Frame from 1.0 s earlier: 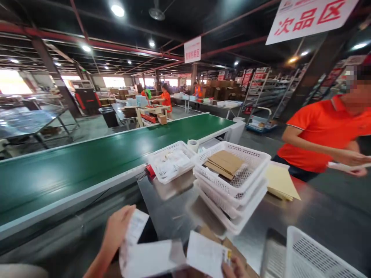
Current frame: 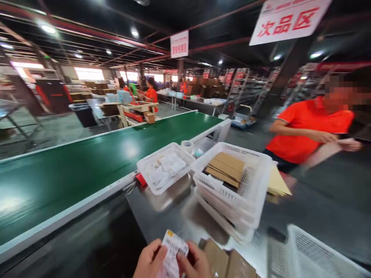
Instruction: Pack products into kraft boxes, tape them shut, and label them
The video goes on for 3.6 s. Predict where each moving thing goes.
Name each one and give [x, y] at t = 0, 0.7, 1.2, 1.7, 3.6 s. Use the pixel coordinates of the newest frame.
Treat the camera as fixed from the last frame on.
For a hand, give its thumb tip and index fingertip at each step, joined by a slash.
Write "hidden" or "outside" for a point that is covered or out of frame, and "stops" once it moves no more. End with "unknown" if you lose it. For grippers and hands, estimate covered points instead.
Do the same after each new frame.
strip of shipping labels: [173, 253] outside outside outside outside
left hand: [167, 249]/[165, 261] outside outside outside outside
right hand: [185, 250]/[187, 259] outside outside outside outside

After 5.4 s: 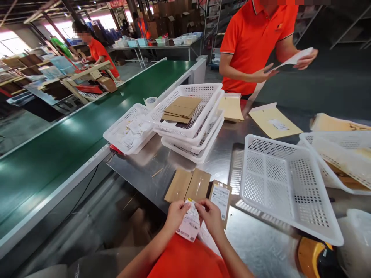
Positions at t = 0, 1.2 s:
strip of shipping labels: [190, 221] [178, 211]
left hand: [193, 204]/[186, 212] [173, 215]/[176, 226]

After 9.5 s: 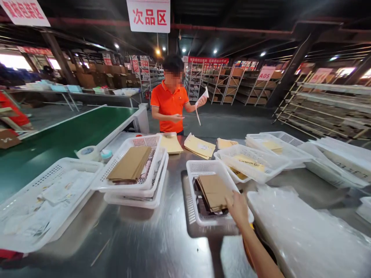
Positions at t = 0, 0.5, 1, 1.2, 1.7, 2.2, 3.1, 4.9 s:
flat kraft box blank: [214, 190] [215, 189] [198, 224] [154, 270] [149, 254] [87, 229] stops
small kraft box: [214, 195] [215, 193] [199, 227] outside outside outside outside outside
right hand: [226, 198]/[231, 191] [216, 198]/[218, 194] [217, 238]/[212, 227] [176, 271]/[173, 257] [174, 270]/[185, 254] [169, 274]/[172, 271] outside/[155, 255] [238, 248]/[245, 246]

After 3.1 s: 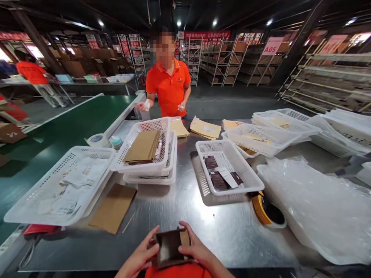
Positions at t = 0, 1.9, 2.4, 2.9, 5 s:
small kraft box: [171, 247] [174, 250] [175, 247] [163, 261] [164, 244]
yellow tape dispenser: [268, 210] [265, 210] [246, 247] [178, 242] hidden
right hand: [181, 250]/[179, 222] [252, 212]/[257, 211] [240, 256]/[241, 260] [188, 232]/[196, 244] unknown

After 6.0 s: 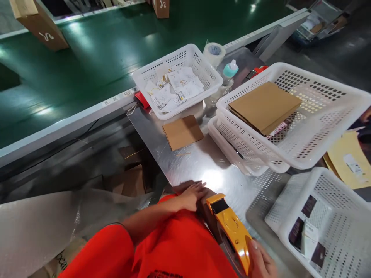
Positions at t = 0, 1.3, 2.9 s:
small kraft box: [198, 202] [187, 179] [255, 237]
yellow tape dispenser: hidden [220, 222] outside
left hand: [199, 212]/[212, 192] [193, 204]/[210, 188] [236, 257]/[258, 224]

